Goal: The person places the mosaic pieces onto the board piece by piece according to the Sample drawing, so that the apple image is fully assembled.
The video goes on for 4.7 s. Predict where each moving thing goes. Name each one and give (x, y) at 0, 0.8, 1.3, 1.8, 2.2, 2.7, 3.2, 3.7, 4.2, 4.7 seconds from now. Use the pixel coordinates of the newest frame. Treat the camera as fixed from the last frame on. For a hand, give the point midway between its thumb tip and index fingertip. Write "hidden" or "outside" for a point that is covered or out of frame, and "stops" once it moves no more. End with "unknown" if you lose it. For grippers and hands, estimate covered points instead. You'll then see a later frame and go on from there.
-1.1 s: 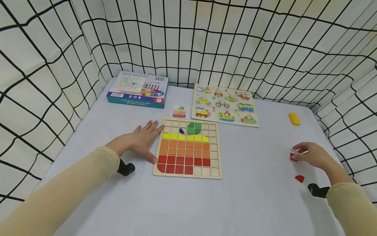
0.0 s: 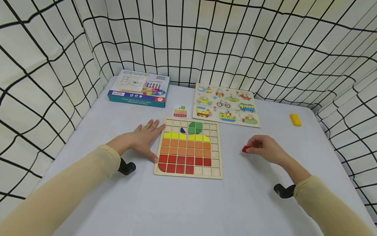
red square mosaic tile: (246, 149) (199, 170) stops
red quarter-circle mosaic tile: (300, 179) (300, 179) (300, 179) (300, 179) (300, 179) (301, 180) (297, 178) (252, 160) (221, 162) (214, 163)
right hand: (239, 149) (191, 169) (191, 169) (231, 160) (279, 168) (290, 179) (287, 178) (241, 162) (211, 161) (205, 164)

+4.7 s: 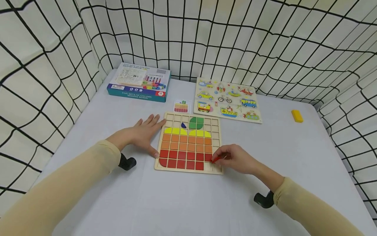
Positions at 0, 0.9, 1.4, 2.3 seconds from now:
red quarter-circle mosaic tile: (216, 159) (214, 160) (209, 165) (209, 166)

